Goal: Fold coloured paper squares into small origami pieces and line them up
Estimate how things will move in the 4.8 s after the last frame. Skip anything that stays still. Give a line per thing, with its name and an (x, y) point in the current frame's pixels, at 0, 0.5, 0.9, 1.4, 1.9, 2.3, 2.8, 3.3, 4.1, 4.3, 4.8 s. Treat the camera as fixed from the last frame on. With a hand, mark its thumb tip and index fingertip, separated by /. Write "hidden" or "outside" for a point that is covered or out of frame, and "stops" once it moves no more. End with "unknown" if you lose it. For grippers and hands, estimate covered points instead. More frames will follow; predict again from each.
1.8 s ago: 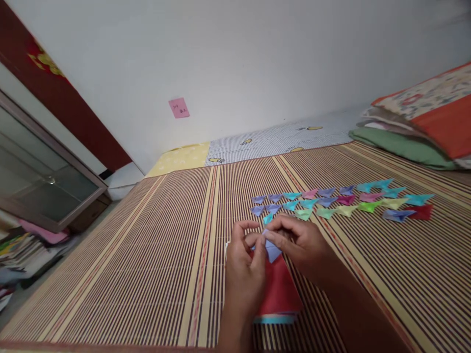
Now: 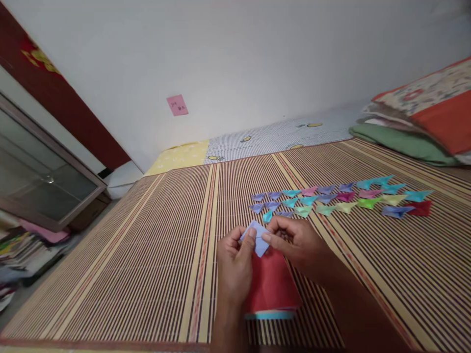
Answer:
lavender origami paper: (258, 238) (260, 238) (261, 237) (259, 241) (258, 224) (255, 226) (256, 233) stops
left hand: (256, 227)/(259, 244) (256, 227)/(257, 246) (254, 227)/(255, 244) (264, 234)/(259, 243) (260, 227)/(264, 226) (257, 230)/(257, 223) (249, 229)/(258, 222) (259, 230)/(263, 221) (256, 230)/(256, 214) stops
right hand: (261, 235)/(269, 245) (262, 233)/(267, 244) (266, 231)/(271, 244) (266, 235)/(268, 241) (263, 228)/(265, 227) (270, 231)/(260, 219) (263, 235)/(255, 239) (262, 229)/(260, 239) stops

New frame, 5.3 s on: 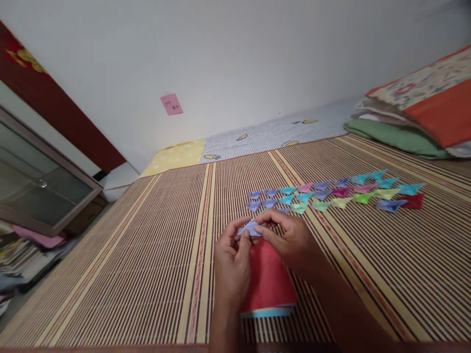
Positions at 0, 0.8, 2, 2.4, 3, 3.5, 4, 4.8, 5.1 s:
left hand: (251, 227)/(254, 221) (256, 231)/(259, 234) (246, 227)/(246, 235) (246, 227)/(244, 233) (251, 229)/(248, 236) (253, 229)/(254, 242) (245, 225)/(253, 235) (249, 227)/(249, 235) (241, 224)/(246, 236)
right hand: (257, 226)/(255, 229) (258, 227)/(258, 230) (256, 229)/(256, 237) (256, 227)/(255, 236) (253, 235)/(256, 242) (256, 230)/(257, 240) (262, 222)/(259, 234) (253, 235)/(258, 244) (257, 232)/(260, 242)

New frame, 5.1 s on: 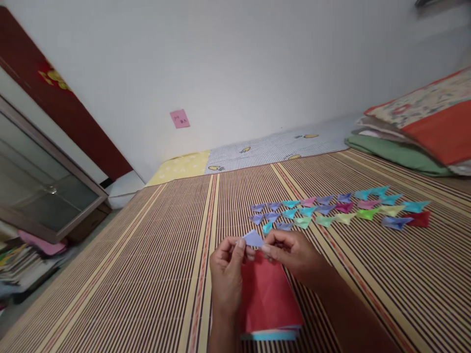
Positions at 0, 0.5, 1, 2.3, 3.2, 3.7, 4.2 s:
lavender origami paper: (253, 239) (266, 245) (267, 237) (253, 247) (252, 241) (261, 244) (258, 244)
left hand: (245, 237)/(251, 249) (259, 239)/(260, 252) (261, 241)/(261, 244) (259, 242)/(249, 241) (255, 244)/(247, 242) (258, 245)/(257, 244) (254, 236)/(261, 236)
right hand: (261, 246)/(265, 256) (266, 234)/(269, 245) (268, 225)/(269, 237) (256, 233)/(254, 235) (265, 236)/(256, 240) (261, 232)/(260, 237) (261, 234)/(256, 240)

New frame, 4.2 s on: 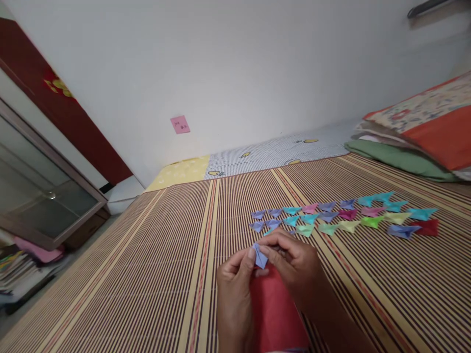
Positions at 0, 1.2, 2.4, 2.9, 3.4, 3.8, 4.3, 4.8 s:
lavender origami paper: (260, 257) (265, 264) (249, 250) stops
left hand: (255, 248)/(263, 248) (265, 268)/(266, 262) (252, 254)/(245, 243) (246, 249)/(243, 243) stops
right hand: (262, 245)/(257, 253) (262, 246)/(259, 246) (255, 251)/(248, 255) (252, 248)/(253, 256) (253, 249)/(255, 259) (251, 249)/(254, 255) (251, 249)/(252, 260) (257, 248)/(257, 260)

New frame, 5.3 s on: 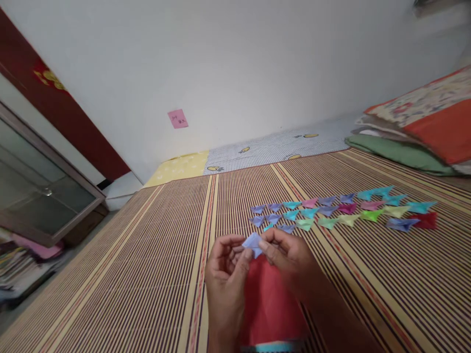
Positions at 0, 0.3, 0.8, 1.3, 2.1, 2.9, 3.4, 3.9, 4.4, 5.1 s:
lavender origami paper: (253, 244) (251, 246) (253, 245) (252, 246) (248, 246) (251, 255) (266, 259) (259, 254) (246, 251) (249, 243)
left hand: (250, 245)/(242, 240) (247, 244)/(237, 242) (252, 245)/(250, 247) (248, 245)/(242, 248) (249, 243)/(247, 249) (251, 247)/(252, 251) (257, 245)/(268, 252) (261, 247)/(268, 256) (248, 243)/(252, 249) (253, 243)/(256, 241)
right hand: (258, 241)/(259, 252) (256, 242)/(257, 254) (258, 240)/(257, 252) (256, 241)/(256, 253) (253, 245)/(255, 257) (261, 241)/(254, 245) (267, 244)/(270, 255) (262, 243)/(261, 244) (257, 256)/(246, 253) (256, 247)/(253, 252)

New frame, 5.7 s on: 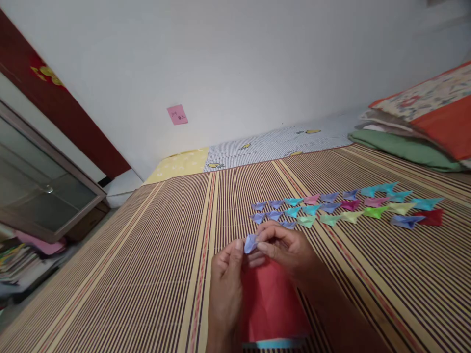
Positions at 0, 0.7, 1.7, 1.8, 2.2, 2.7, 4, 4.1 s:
left hand: (250, 239)/(259, 242) (253, 240)/(258, 244) (253, 242)/(253, 249) (253, 242)/(253, 248) (254, 242)/(255, 247) (254, 242)/(253, 248) (248, 236)/(253, 245) (244, 236)/(248, 240)

